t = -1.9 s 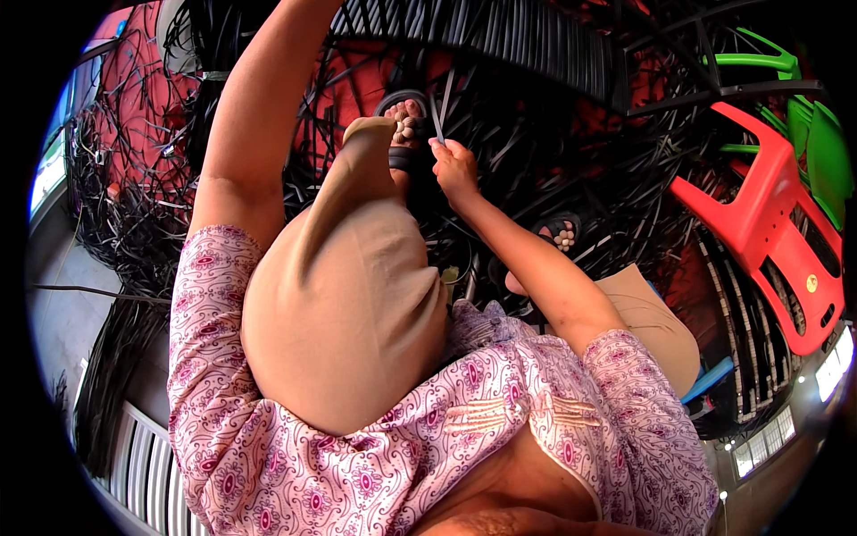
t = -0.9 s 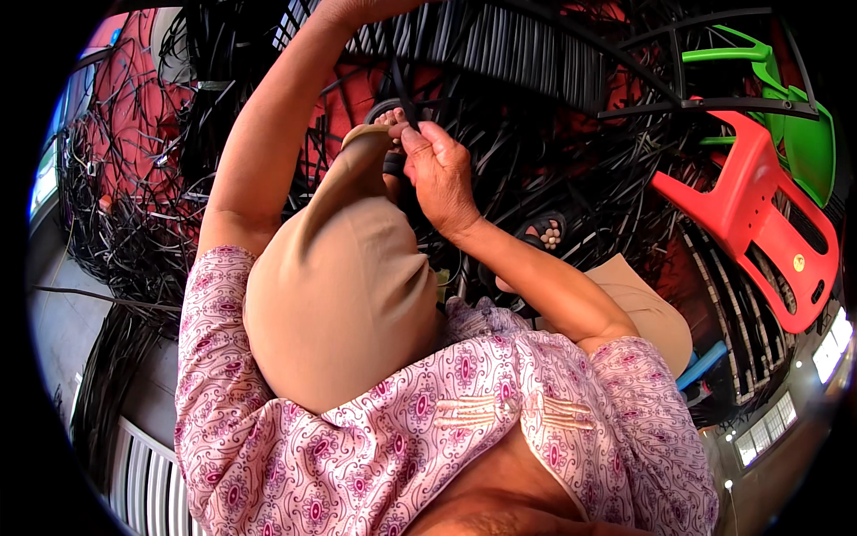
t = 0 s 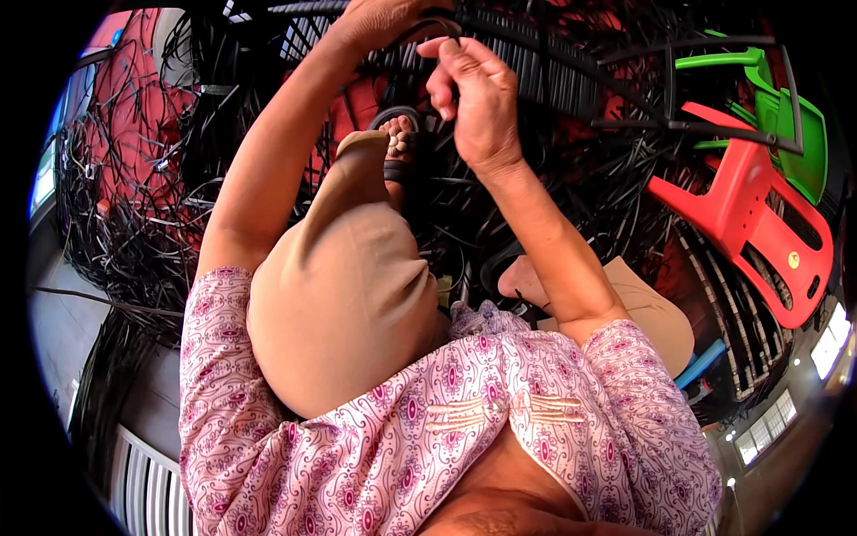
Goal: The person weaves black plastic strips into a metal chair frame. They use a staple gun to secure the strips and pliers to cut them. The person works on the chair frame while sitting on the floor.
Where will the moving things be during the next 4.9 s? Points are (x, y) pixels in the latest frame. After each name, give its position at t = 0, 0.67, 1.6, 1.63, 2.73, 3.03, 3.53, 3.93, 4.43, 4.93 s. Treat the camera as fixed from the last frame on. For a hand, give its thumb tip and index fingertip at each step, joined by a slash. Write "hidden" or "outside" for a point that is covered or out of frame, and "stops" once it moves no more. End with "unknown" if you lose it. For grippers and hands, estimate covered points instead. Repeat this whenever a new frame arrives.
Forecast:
black metal chair frame: (522, 56) (467, 56) (473, 45) (474, 45) (478, 65) (475, 64) (483, 66) (493, 63) (498, 63) (485, 64)
black plastic strip: (435, 23) outside hidden hidden hidden hidden (490, 63) (457, 79) (456, 101) (498, 62)
left hand: (452, 23)/(440, 10) (453, 85)/(420, 55) (471, 79)/(429, 49) (472, 79)/(429, 50) (477, 69)/(458, 38) (480, 66)/(482, 39) (472, 66)/(465, 48) (469, 67)/(476, 43) (465, 75)/(476, 49) (475, 71)/(466, 47)
right hand: (440, 44)/(415, 60) outside outside outside (465, 9)/(458, 10) (447, 13)/(441, 20) (506, 62)/(495, 60) (458, 84)/(459, 78) (469, 86)/(461, 104) (519, 30)/(504, 39)

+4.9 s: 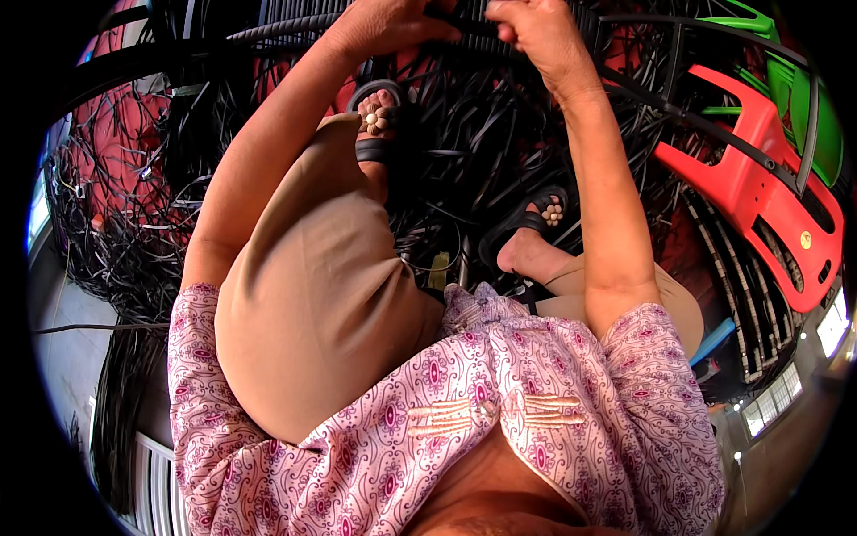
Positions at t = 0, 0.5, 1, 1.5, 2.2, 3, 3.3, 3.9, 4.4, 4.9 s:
black plastic strip: (475, 23) (467, 31) (459, 40) (452, 47) (443, 56) hidden hidden (468, 45) (453, 47) (450, 49)
left hand: (450, 35)/(439, 9) (445, 41)/(433, 7) (444, 37)/(451, 14) (445, 36)/(453, 11) (450, 39)/(454, 16) (458, 37)/(445, 13) (453, 40)/(455, 15) (452, 39)/(460, 19) stops
right hand: outside outside/(453, 7) outside (460, 47)/(465, 43) (457, 45)/(446, 54) outside (452, 9)/(458, 12) (481, 40)/(485, 30) (450, 42)/(452, 39) (452, 43)/(453, 56)

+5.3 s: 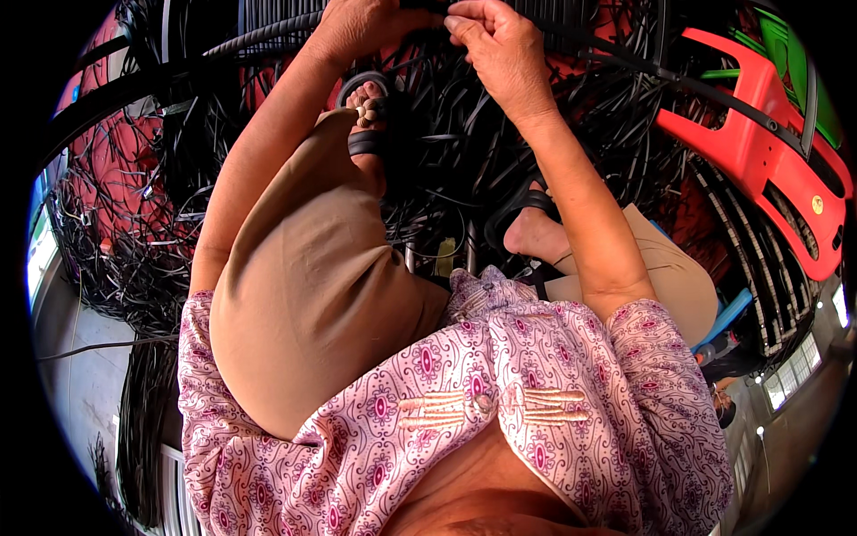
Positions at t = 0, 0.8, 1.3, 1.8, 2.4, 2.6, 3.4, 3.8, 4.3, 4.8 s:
black metal chair frame: (435, 13) (445, 22) (449, 24) outside outside outside outside outside outside outside
left hand: (435, 16)/(424, 0) (415, 25)/outside (417, 22)/outside outside (454, 9)/outside outside outside outside outside outside
right hand: (450, 10)/(451, 14) outside outside outside outside (622, 34)/(625, 25) (707, 241)/(707, 229) (718, 247)/(720, 233) (727, 323)/(725, 329) (719, 335)/(718, 336)

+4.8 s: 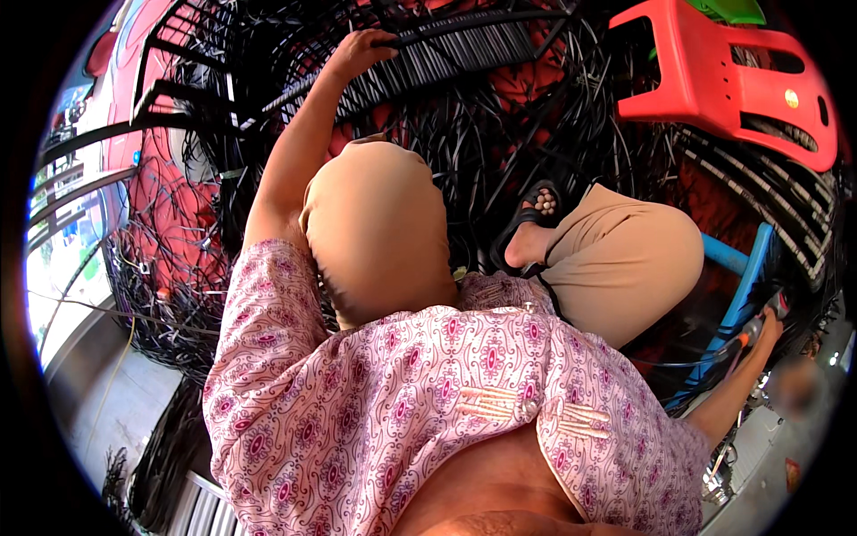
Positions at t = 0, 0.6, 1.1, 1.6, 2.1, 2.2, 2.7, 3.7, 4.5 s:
black metal chair frame: (388, 64) (380, 47) (370, 39) (364, 39) (361, 40) (361, 40) (362, 41) (418, 41) outside
grey and red staple gun: (758, 323) outside (414, 19) (413, 18) (414, 18) (413, 18) (410, 18) (803, 122) (768, 316)
left hand: (394, 53)/(393, 37) (387, 21)/(391, 11) (379, 3)/outside (379, 4)/outside (377, 2)/outside (377, 2)/outside (376, 3)/outside (396, 33)/(392, 32) (383, 70)/(385, 64)
right hand: (767, 303)/(768, 306) (760, 38)/(759, 28) (415, 63)/(423, 39) (408, 58)/(419, 43) (407, 57)/(418, 43) (407, 57)/(418, 43) (403, 55)/(411, 45) (771, 120)/(779, 129) (757, 282)/(761, 294)

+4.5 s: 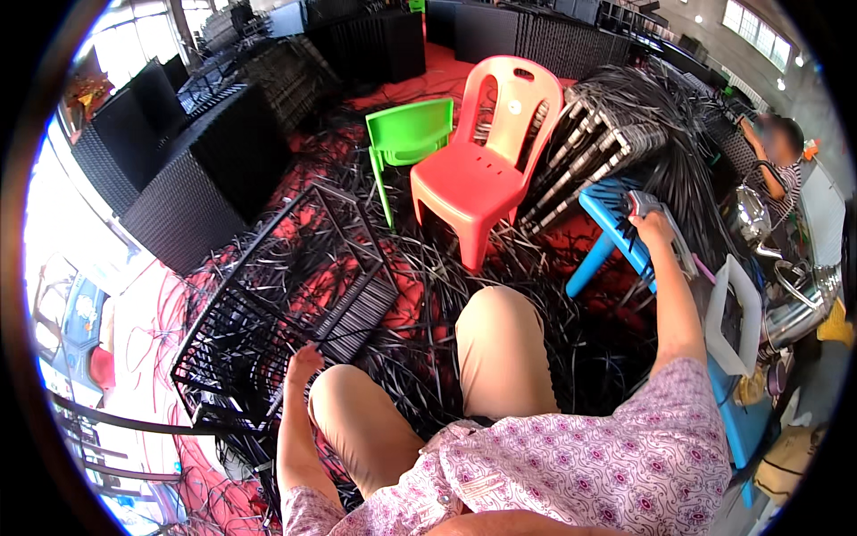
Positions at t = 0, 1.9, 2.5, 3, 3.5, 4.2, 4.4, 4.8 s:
black metal chair frame: (288, 308) (286, 350) stops
grey and red staple gun: (653, 218) (641, 231) stops
pink-handled cutting pliers: (703, 269) (708, 156) (280, 292) (329, 296) (345, 337) (333, 333) stops
left hand: (319, 361)/(318, 356) (339, 331)/(340, 326) (233, 323)/(265, 284) (261, 331)/(273, 327) (305, 343)/(306, 340) (303, 343)/(303, 344) stops
right hand: (635, 219)/(652, 215) (711, 174)/(713, 172) (288, 354)/(270, 317) (326, 325)/(321, 300) (354, 342)/(337, 323) (339, 329)/(324, 318) (332, 328)/(318, 318) (328, 325)/(318, 316)

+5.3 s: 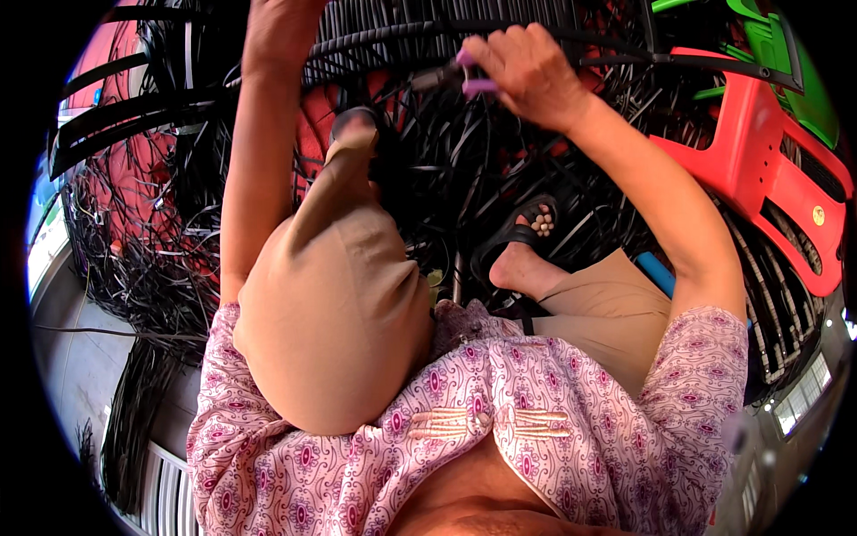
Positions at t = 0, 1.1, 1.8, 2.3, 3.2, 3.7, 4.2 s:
black metal chair frame: (408, 33) outside (518, 158) (393, 325) (469, 447) (490, 498) (486, 494)
black plastic strip: hidden hidden hidden (433, 14) (524, 227) (683, 480) hidden
pink-handled cutting pliers: (458, 74) (743, 420) (679, 416) (679, 416) (679, 416) hidden hidden
right hand: (477, 86)/(481, 54) (728, 390)/(748, 420) (752, 381)/(764, 381) (411, 40)/outside (540, 255)/(497, 240) unknown

